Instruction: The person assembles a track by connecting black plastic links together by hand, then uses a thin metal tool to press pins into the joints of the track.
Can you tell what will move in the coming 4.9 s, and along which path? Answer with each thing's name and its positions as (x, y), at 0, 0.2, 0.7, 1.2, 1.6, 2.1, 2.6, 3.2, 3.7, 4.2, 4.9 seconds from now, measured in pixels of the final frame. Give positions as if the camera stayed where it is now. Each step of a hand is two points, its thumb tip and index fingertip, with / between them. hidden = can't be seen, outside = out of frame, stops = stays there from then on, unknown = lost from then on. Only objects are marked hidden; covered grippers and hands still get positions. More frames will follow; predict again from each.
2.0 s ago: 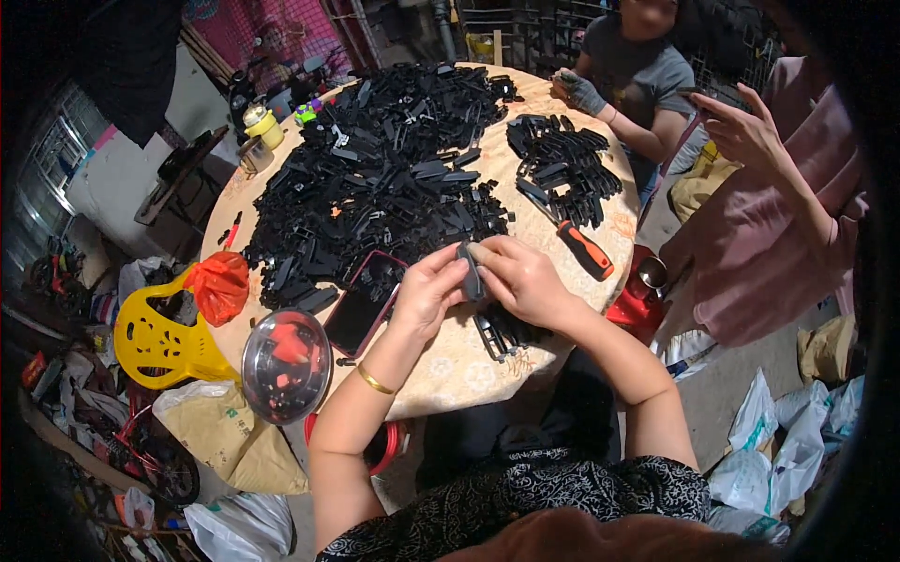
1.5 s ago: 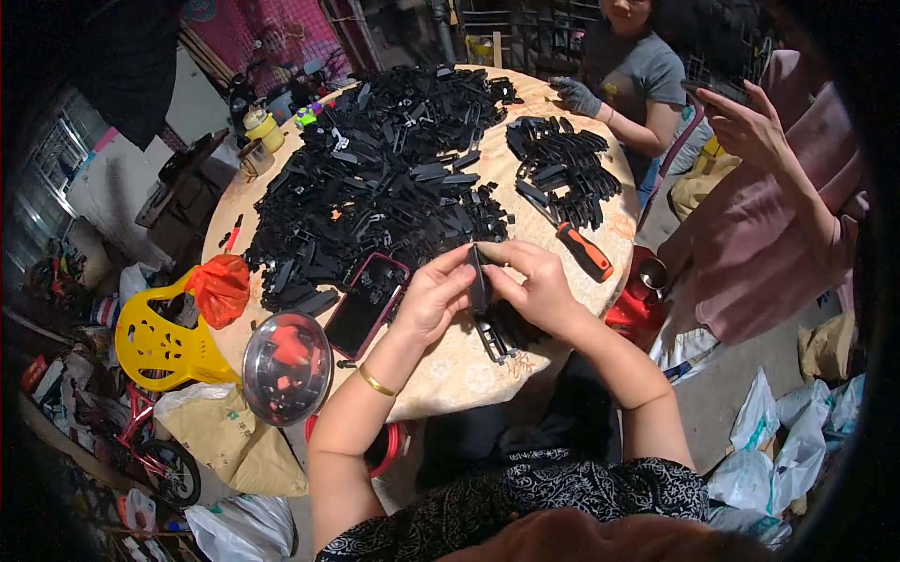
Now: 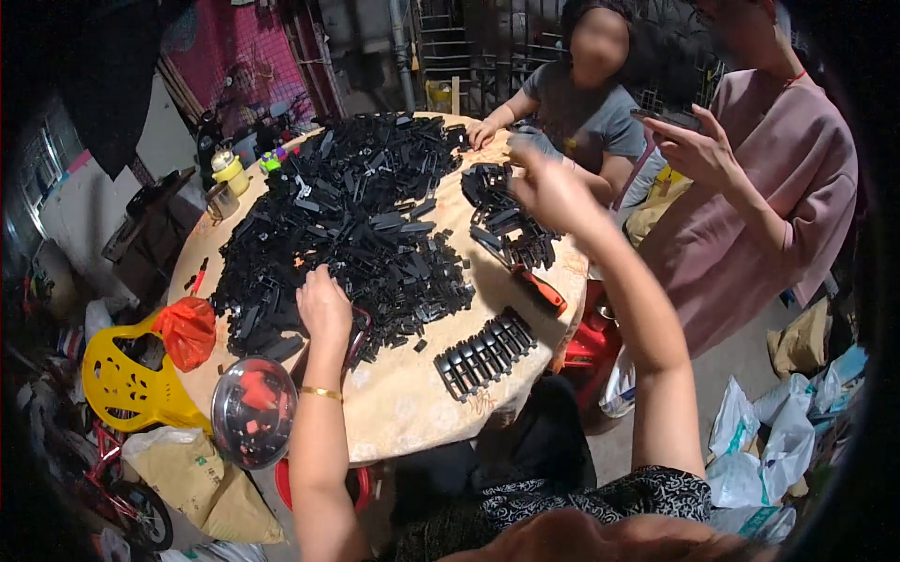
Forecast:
black plastic link: hidden (339, 271) (396, 305) (414, 296) (413, 299) (429, 317) (421, 312) (513, 282) (525, 315) hidden hidden
left hand: (332, 280)/(325, 266) (346, 270)/(337, 255) (391, 291)/(402, 283) (415, 296)/(416, 285) (415, 301)/(421, 291) (424, 306)/(439, 290) (420, 306)/(429, 287) (391, 297)/(379, 274) (385, 281)/(380, 262) (398, 267)/(407, 258) (418, 261)/(423, 258)
right hand: (513, 181)/(518, 151) (506, 103)/(505, 91) (471, 263)/(473, 260) (428, 290)/(430, 284) (437, 297)/(441, 293) (441, 299)/(439, 291) (435, 324)/(424, 306) (521, 297)/(521, 273) (533, 317)/(534, 312) (469, 264)/(464, 260) (468, 259)/(465, 252)

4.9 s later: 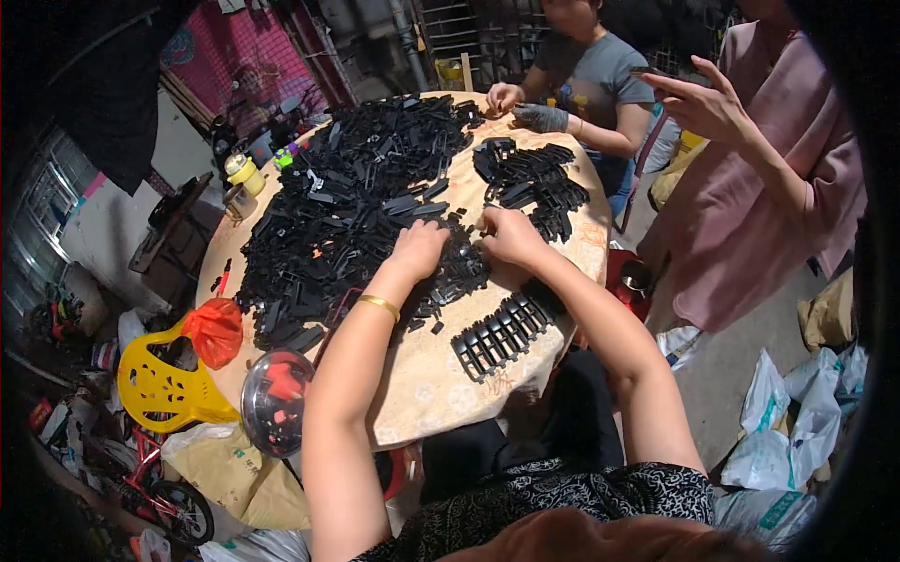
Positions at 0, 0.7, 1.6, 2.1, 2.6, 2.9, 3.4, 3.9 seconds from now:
black plastic link: hidden (434, 246) (462, 303) (458, 312) (463, 313) (467, 317) (460, 302) (449, 350)
left hand: (436, 244)/(442, 241) (434, 237)/(438, 227) (460, 302)/(472, 284) (458, 295)/(470, 278) (463, 297)/(476, 280) (468, 302)/(482, 285) (451, 285)/(468, 279) (408, 274)/(405, 271)
right hand: (486, 240)/(483, 233) (501, 290)/(496, 278) (486, 290)/(477, 276) (478, 310)/(468, 289) (480, 304)/(474, 283) (485, 306)/(479, 283) (465, 321)/(467, 279) (450, 365)/(455, 356)

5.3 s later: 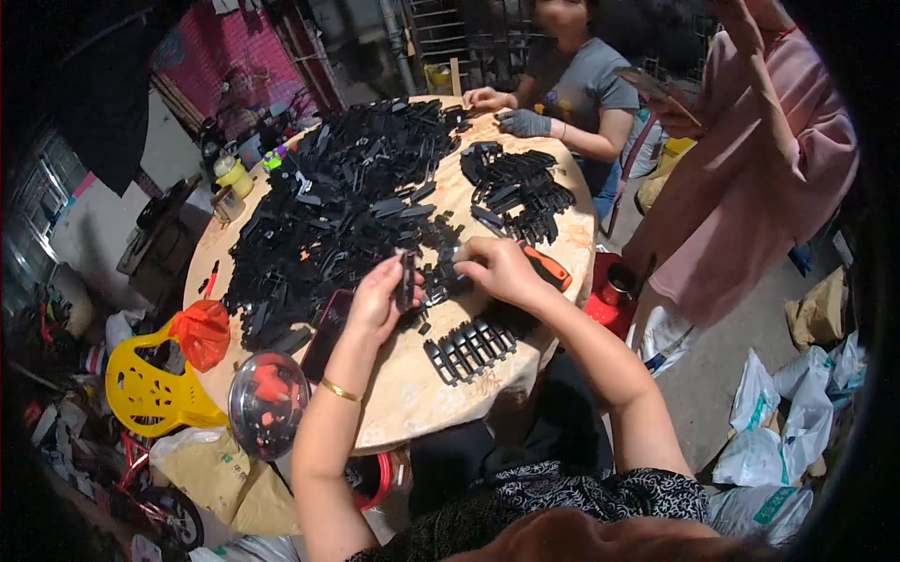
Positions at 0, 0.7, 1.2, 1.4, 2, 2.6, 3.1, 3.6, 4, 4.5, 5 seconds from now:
black plastic link: (408, 280) (433, 305) (434, 296) (425, 349) (432, 371) stops
black plastic link: hidden hidden hidden hidden hidden hidden (388, 255) (418, 265) (415, 281) (407, 284) (427, 290)
left hand: (396, 261)/(412, 256) (424, 288)/(440, 277) (419, 279)/(434, 272) (390, 269)/(408, 275) (399, 272)/(399, 269) (394, 227)/(394, 224) (394, 256)/(388, 236) (407, 273)/(412, 260) (415, 277)/(420, 273) (424, 288)/(413, 268) (427, 281)/(439, 263)
right hand: (460, 270)/(466, 263) (445, 293)/(441, 280) (434, 311)/(435, 277) (426, 355)/(424, 337) (446, 312)/(450, 307) (478, 252)/(476, 250) (470, 249)/(470, 243) (467, 258)/(462, 253) (445, 262)/(448, 256) (434, 281)/(433, 271) (446, 273)/(444, 262)

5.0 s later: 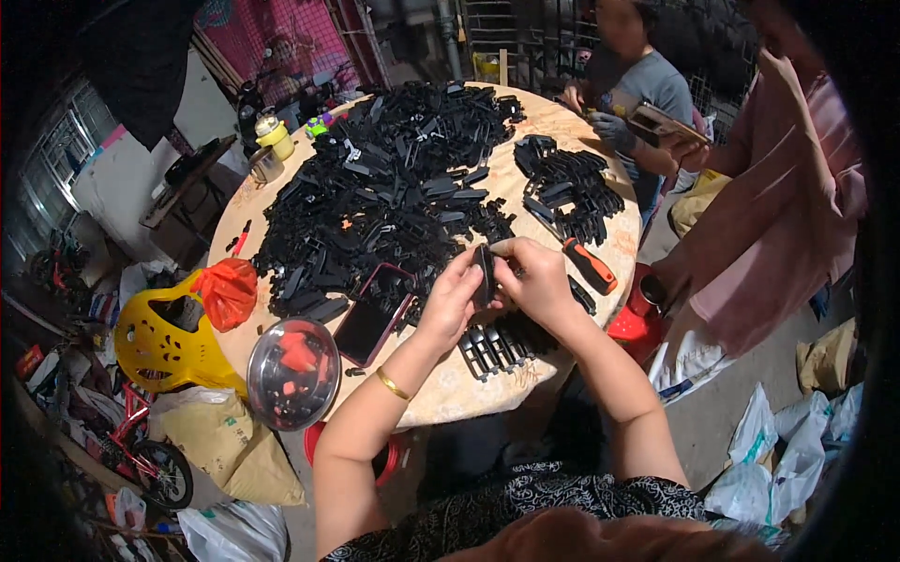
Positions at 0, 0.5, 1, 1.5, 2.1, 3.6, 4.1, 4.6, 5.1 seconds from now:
black plastic link: (484, 275) (479, 282) (578, 266) (585, 288) hidden (591, 289) stops
black plastic link: hidden hidden hidden hidden hidden (497, 290) (499, 301) (477, 319) (463, 347)
left hand: (478, 267)/(490, 251) (479, 267)/(489, 250) (490, 281)/(493, 260) (494, 291)/(497, 284) (448, 216)/(445, 214) (485, 276)/(497, 263) (489, 288)/(498, 269) (451, 239)/(469, 250) (414, 226)/(420, 217)
right hand: (499, 261)/(498, 250) (495, 286)/(488, 264) (589, 286)/(590, 263) (594, 299)/(592, 293) (534, 259)/(535, 256) (503, 272)/(502, 258) (510, 294)/(501, 272) (471, 329)/(473, 297) (446, 365)/(456, 359)

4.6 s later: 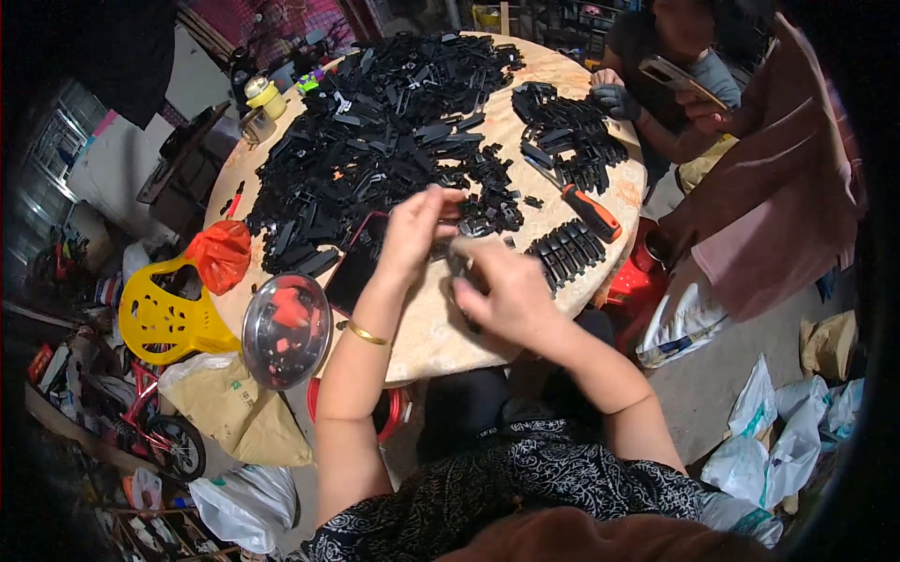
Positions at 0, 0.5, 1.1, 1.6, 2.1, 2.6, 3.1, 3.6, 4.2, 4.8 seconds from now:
black plastic link: (460, 267) (451, 298) (443, 322) stops
black plastic link: hidden hidden (393, 161) (438, 213) (470, 225) (481, 238) (480, 244) (470, 234) (433, 301) (438, 325)
left hand: (439, 186)/(459, 197) (403, 175)/(410, 165) (401, 160)/(394, 147) (438, 202)/(454, 184) (464, 217)/(471, 200) (477, 227)/(484, 205) (480, 233)/(483, 210) (465, 200)/(477, 208) (314, 253)/(314, 253) (413, 192)/(415, 189)
right hand: (460, 278)/(461, 244) (437, 317)/(448, 311) (506, 228)/(507, 226) (511, 230)/(508, 225) (490, 221)/(487, 210) (503, 226)/(499, 212) (500, 235)/(491, 218) (472, 247)/(476, 206) (428, 319)/(428, 314) (503, 224)/(505, 217)

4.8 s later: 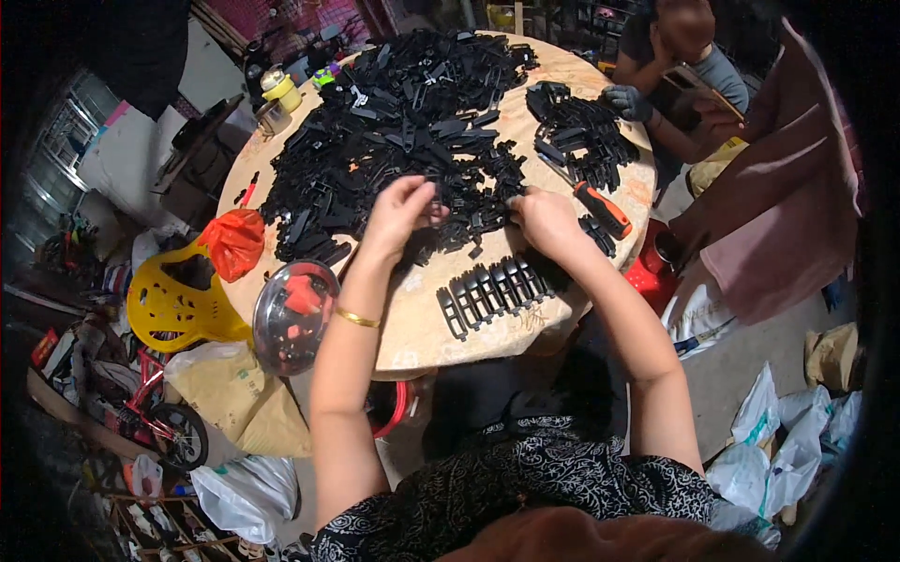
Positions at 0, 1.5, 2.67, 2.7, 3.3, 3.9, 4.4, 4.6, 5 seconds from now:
black plastic link: (430, 200) (450, 247) (439, 322) stops
black plastic link: hidden hidden (449, 209) (445, 206) (462, 211) (477, 219) (465, 228) (468, 225) (580, 179)
left hand: (430, 183)/(431, 180) (432, 218)/(448, 219) (431, 179)/(436, 180) (434, 179)/(444, 180) (467, 214)/(466, 199) (466, 212)/(473, 194) (456, 216)/(466, 199) (461, 213)/(469, 197) (399, 282)/(397, 266)
right hand: (517, 218)/(518, 212) (456, 259)/(456, 219) (481, 255)/(479, 247) (480, 256)/(479, 246) (488, 210)/(483, 200) (490, 205)/(489, 197) (481, 230)/(474, 205) (486, 231)/(478, 202) (581, 191)/(581, 169)

